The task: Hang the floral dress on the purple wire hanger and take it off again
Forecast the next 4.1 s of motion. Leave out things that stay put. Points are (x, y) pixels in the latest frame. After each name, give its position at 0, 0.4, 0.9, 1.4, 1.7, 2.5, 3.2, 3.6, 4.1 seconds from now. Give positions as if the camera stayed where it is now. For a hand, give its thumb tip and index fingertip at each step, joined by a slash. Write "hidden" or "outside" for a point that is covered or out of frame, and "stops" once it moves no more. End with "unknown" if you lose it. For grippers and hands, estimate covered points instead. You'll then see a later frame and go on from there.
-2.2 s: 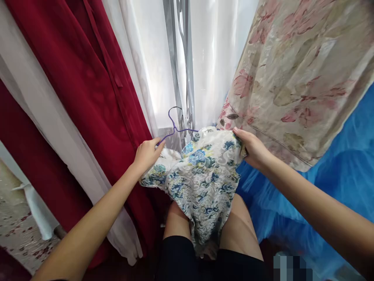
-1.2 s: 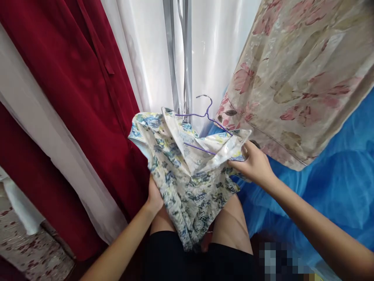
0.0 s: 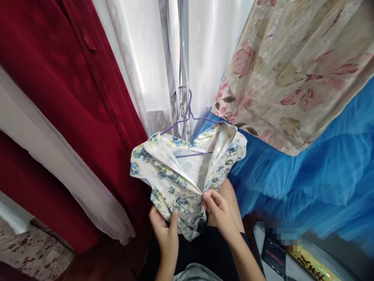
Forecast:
white and blue floral dress: (186, 181) (196, 168) (192, 168) (197, 171) (192, 164) (215, 179) (245, 225) (214, 221) (203, 200)
left hand: (172, 210)/(157, 202) (199, 195)/(196, 188) (198, 198)/(199, 200) (197, 130)/(201, 131) (152, 119)/(155, 122) (182, 173)/(187, 174) (236, 229)/(238, 221) (197, 207)/(188, 198) (164, 193)/(157, 191)
right hand: (204, 192)/(207, 205) (199, 192)/(201, 199) (203, 127)/(202, 129) (204, 129)/(205, 136) (193, 150)/(196, 155) (227, 187)/(229, 177) (247, 219)/(231, 199) (230, 246)/(207, 220) (227, 169)/(220, 162)

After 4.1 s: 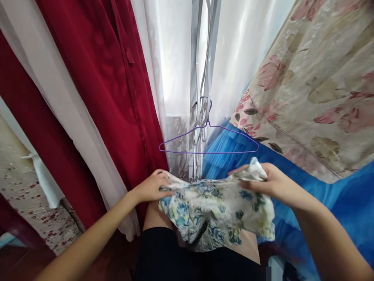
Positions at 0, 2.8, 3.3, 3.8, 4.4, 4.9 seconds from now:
white and blue floral dress: (213, 211) hidden hidden (182, 192) (188, 186) (194, 177)
purple wire hanger: (209, 138) hidden hidden (195, 139) stops
right hand: (243, 183)/(235, 174) (284, 252)/(226, 245) (285, 261)/(240, 255) (208, 210)/(205, 216) (207, 208)/(209, 218) (209, 170)/(209, 181)

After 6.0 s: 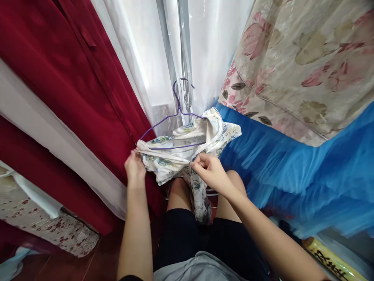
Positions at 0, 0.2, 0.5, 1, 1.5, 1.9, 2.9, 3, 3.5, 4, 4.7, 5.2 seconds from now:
white and blue floral dress: (190, 156) (198, 165) (211, 195) (227, 220) (211, 170) (194, 166) (195, 165) (195, 161) (131, 224) (188, 168) (193, 170) (192, 173)
purple wire hanger: (179, 127) (179, 127) (179, 127) (179, 127) (179, 127) (179, 127) (178, 111) (173, 110) (115, 164) (208, 108) (200, 118) (200, 118)
right hand: (193, 163)/(200, 170) (206, 168)/(211, 176) (203, 197)/(203, 191) (221, 214)/(222, 213) (227, 120)/(231, 119) (210, 127)/(208, 126) (241, 104)/(236, 115) (238, 95)/(233, 108) (196, 183)/(185, 142) (240, 141)/(242, 124) (218, 184)/(215, 188) (201, 187)/(203, 189)

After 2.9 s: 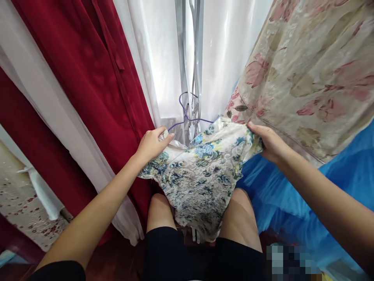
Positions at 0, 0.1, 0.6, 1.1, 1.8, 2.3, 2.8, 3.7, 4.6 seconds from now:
white and blue floral dress: (200, 176) (200, 172) (139, 227) (194, 178) (196, 181) (195, 184) (200, 182) (201, 173) (198, 166)
purple wire hanger: (189, 126) (185, 125) (135, 167) (216, 127) (204, 135) stops
left hand: (172, 133)/(168, 136) (171, 131)/(166, 138) (150, 126)/(164, 149) (156, 151)/(177, 150) (185, 205)/(181, 198) (187, 207)/(181, 195) (178, 205)/(164, 199) (204, 214)/(213, 210) (151, 131)/(152, 134)
right hand: (244, 125)/(239, 133) (242, 117)/(236, 127) (201, 193)/(194, 153) (243, 157)/(245, 142) (221, 197)/(218, 201) (204, 199)/(205, 202) (211, 206)/(214, 217) (209, 137)/(207, 144) (204, 160)/(211, 166)

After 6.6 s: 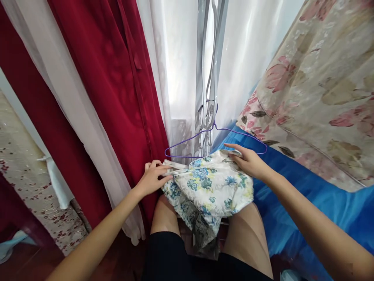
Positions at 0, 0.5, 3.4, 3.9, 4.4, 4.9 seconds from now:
white and blue floral dress: (207, 194) (200, 185) hidden hidden (189, 196) (196, 189)
purple wire hanger: (215, 141) (215, 141) hidden hidden (204, 145) (204, 145)
left hand: (172, 177)/(172, 175) (158, 165)/(160, 166) unknown
right hand: (230, 156)/(223, 148) (218, 163)/(224, 173) (281, 272)/(255, 251) (242, 258)/(222, 254) (214, 213)/(211, 218) (217, 206)/(215, 213)

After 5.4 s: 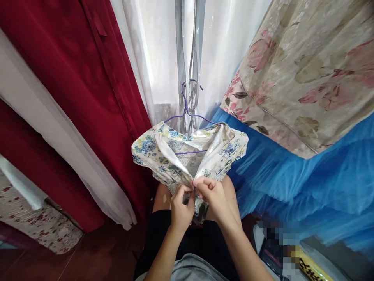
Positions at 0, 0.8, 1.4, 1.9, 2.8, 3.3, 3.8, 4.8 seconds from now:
white and blue floral dress: (190, 164) (189, 166) (182, 154) (193, 179) (224, 202) (202, 177) (187, 163) (194, 161)
purple wire hanger: (187, 128) (187, 128) (187, 128) (187, 128) (187, 128) (187, 128) (187, 128) (168, 113)
left hand: (193, 192)/(193, 195) (184, 153)/(186, 141) (112, 128)/(116, 138) (157, 167)/(162, 169) (191, 207)/(183, 210) (174, 177)/(166, 187) (139, 137)/(141, 136) (156, 119)/(150, 127)
right hand: (194, 181)/(196, 191) (201, 139)/(198, 145) (188, 163)/(188, 168) (204, 185)/(202, 186) (248, 187)/(253, 188) (206, 126)/(207, 129) (208, 127)/(213, 127) (237, 103)/(225, 113)

